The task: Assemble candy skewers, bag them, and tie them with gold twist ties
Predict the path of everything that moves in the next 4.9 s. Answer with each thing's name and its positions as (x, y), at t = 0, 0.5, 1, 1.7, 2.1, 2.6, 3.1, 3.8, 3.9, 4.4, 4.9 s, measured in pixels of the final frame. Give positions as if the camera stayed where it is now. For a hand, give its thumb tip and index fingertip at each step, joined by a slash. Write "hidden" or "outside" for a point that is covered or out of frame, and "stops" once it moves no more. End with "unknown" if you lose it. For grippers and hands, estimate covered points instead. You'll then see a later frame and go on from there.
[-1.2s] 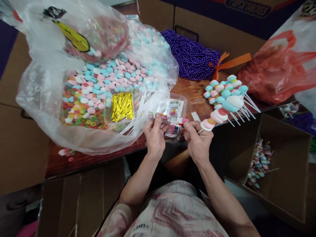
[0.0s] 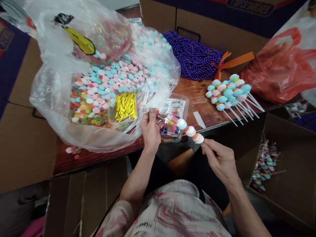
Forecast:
pastel candy skewer: (190, 131) (194, 129) (189, 131) (183, 130) (182, 128) (181, 128) (179, 126) (181, 126) (180, 125) (177, 124) (174, 120)
clear printed candy wrapper: (162, 117) (163, 119) (164, 117) (168, 120) (167, 119) (168, 119) (168, 116) (169, 115) (169, 115) (170, 115) (171, 115)
left hand: (155, 107)/(155, 114) (153, 105)/(155, 113) (157, 106)/(158, 113) (164, 110)/(164, 115) (161, 108)/(163, 115) (161, 111)/(163, 116) (174, 116)/(168, 113) (174, 117)/(171, 115) (175, 117)/(172, 116) (175, 116)/(173, 115) (180, 119)/(179, 119)
right hand: (203, 145)/(198, 146) (205, 143)/(200, 142) (203, 143)/(198, 141) (196, 141)/(191, 142) (195, 140)/(193, 147) (194, 140)/(192, 147) (190, 138)/(187, 143) (191, 138)/(193, 146) (191, 138)/(193, 145) (185, 137)/(187, 145) (181, 132)/(180, 139)

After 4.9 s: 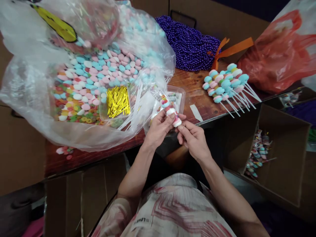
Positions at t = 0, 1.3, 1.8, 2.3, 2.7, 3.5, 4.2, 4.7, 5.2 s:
pastel candy skewer: (171, 113) (160, 104) (160, 100) (150, 99) (128, 98) (72, 109) (85, 103) (89, 102) (88, 100)
clear printed candy wrapper: (168, 109) (160, 104) (160, 100) (150, 99) (128, 98) (71, 107) (84, 102) (88, 100) (87, 99)
left hand: (177, 112)/(176, 113) (168, 107)/(172, 109) (178, 117)/(183, 116) (159, 110)/(169, 116) (134, 114)/(148, 108) (82, 116)/(91, 124) (95, 114)/(96, 118) (96, 112)/(96, 116) (97, 110)/(95, 116)
right hand: (178, 126)/(177, 134) (177, 130)/(177, 139) (175, 127)/(175, 137) (166, 126)/(166, 136) (138, 115)/(144, 129) (117, 95)/(118, 95) (124, 91)/(122, 94) (125, 90)/(123, 92) (123, 87)/(123, 91)

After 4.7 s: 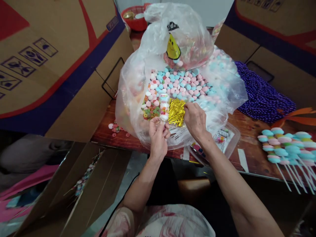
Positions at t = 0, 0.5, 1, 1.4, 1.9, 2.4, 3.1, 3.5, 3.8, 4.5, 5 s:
pastel candy skewer: (164, 109) (165, 107) (176, 107) (168, 99) (195, 113) (260, 157) (260, 160) (286, 185) (279, 236) (288, 220) hidden
clear printed candy wrapper: (164, 107) (165, 106) (176, 106) (168, 97) (196, 112) (262, 155) (261, 159) (287, 183) (278, 236) (288, 218) hidden
gold twist tie: hidden hidden (174, 114) (162, 114) (187, 127) (240, 174) (248, 174) (271, 193) (300, 230) hidden hidden
left hand: (166, 119)/(160, 120) (167, 118)/(161, 121) (180, 113)/(172, 116) (170, 110)/(165, 115) (191, 123)/(186, 127) (254, 173)/(237, 169) (262, 180)/(243, 171) (278, 190)/(269, 190) (297, 216)/(286, 236) outside (204, 144)/(208, 142)
right hand: (188, 109)/(182, 109) (190, 108)/(186, 110) (186, 112)/(180, 111) (188, 108)/(183, 109) (194, 129)/(192, 133) (239, 171)/(238, 173) (249, 183)/(244, 177) (275, 200)/(264, 198) (293, 234)/(283, 234) outside/(269, 235) (272, 221)/(268, 218)

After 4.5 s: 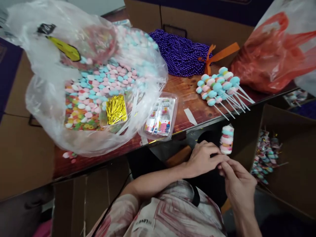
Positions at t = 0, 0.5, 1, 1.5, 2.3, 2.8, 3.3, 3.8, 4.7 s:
clear printed candy wrapper: hidden hidden (156, 119) (167, 119) (187, 124) (182, 124) (180, 113) (166, 107) (161, 109)
left hand: (227, 154)/(228, 164) (154, 119)/(156, 116) (152, 111)/(151, 116) (160, 112)/(167, 117) (185, 118)/(181, 126) (178, 115)/(173, 123) (175, 106)/(170, 113) (157, 97)/(159, 104) (151, 101)/(151, 106)
right hand: (224, 161)/(223, 159) (227, 147)/(227, 147) (182, 135)/(180, 135) (171, 120)/(169, 116) (190, 125)/(191, 129) (192, 121)/(193, 131) (200, 108)/(200, 125) (224, 94)/(226, 97) (214, 134)/(211, 134)

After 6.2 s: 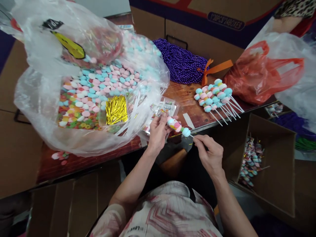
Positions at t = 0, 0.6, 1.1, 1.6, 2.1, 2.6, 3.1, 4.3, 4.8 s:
pastel candy skewer: (178, 126) (177, 128) (169, 125) (164, 122) (165, 121) (161, 114) (152, 108) (81, 112) (109, 106)
clear printed candy wrapper: (167, 118) (167, 121) (164, 120) (161, 118) (162, 118) (160, 112) (152, 107) (79, 111) (109, 104)
left hand: (166, 111)/(167, 115) (167, 112)/(169, 121) (169, 117)/(170, 120) (162, 114)/(167, 117) (165, 114)/(171, 120) (166, 115)/(170, 118) (163, 121)/(170, 120) (90, 121)/(96, 128) (114, 119)/(111, 121)
right hand: (195, 140)/(192, 141) (194, 139)/(191, 142) (183, 141)/(177, 141) (175, 140)/(171, 140) (176, 138)/(171, 139) (172, 140)/(171, 147) (162, 130)/(165, 136) (115, 101)/(116, 102) (120, 115)/(124, 118)

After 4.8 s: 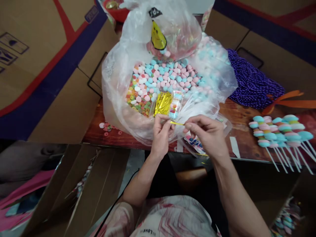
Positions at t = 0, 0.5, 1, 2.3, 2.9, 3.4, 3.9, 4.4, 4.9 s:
pastel candy skewer: (175, 107) (216, 127) (224, 132) (258, 151) (276, 197) (274, 191) hidden hidden hidden
clear printed candy wrapper: (176, 105) (218, 125) (226, 130) (260, 149) (277, 197) (275, 189) hidden hidden hidden
gold twist tie: (178, 124) (200, 137) (206, 138) (242, 171) hidden hidden hidden hidden hidden
clear printed candy wrapper: hidden hidden hidden hidden hidden hidden (207, 139) (237, 145) (251, 163)
left hand: (175, 121)/(168, 121) (206, 141)/(201, 143) (217, 142)/(209, 147) (257, 167)/(237, 164) (282, 188)/(268, 204) (276, 214)/(272, 216) (207, 137)/(211, 136) (229, 139)/(221, 141) (247, 152)/(239, 152)
right hand: (186, 121)/(185, 124) (208, 140)/(208, 147) (215, 146)/(214, 149) (242, 170)/(240, 166) (281, 202)/(275, 200) (270, 217)/(260, 214) (271, 193)/(269, 190) (226, 153)/(225, 149) (255, 166)/(250, 171)

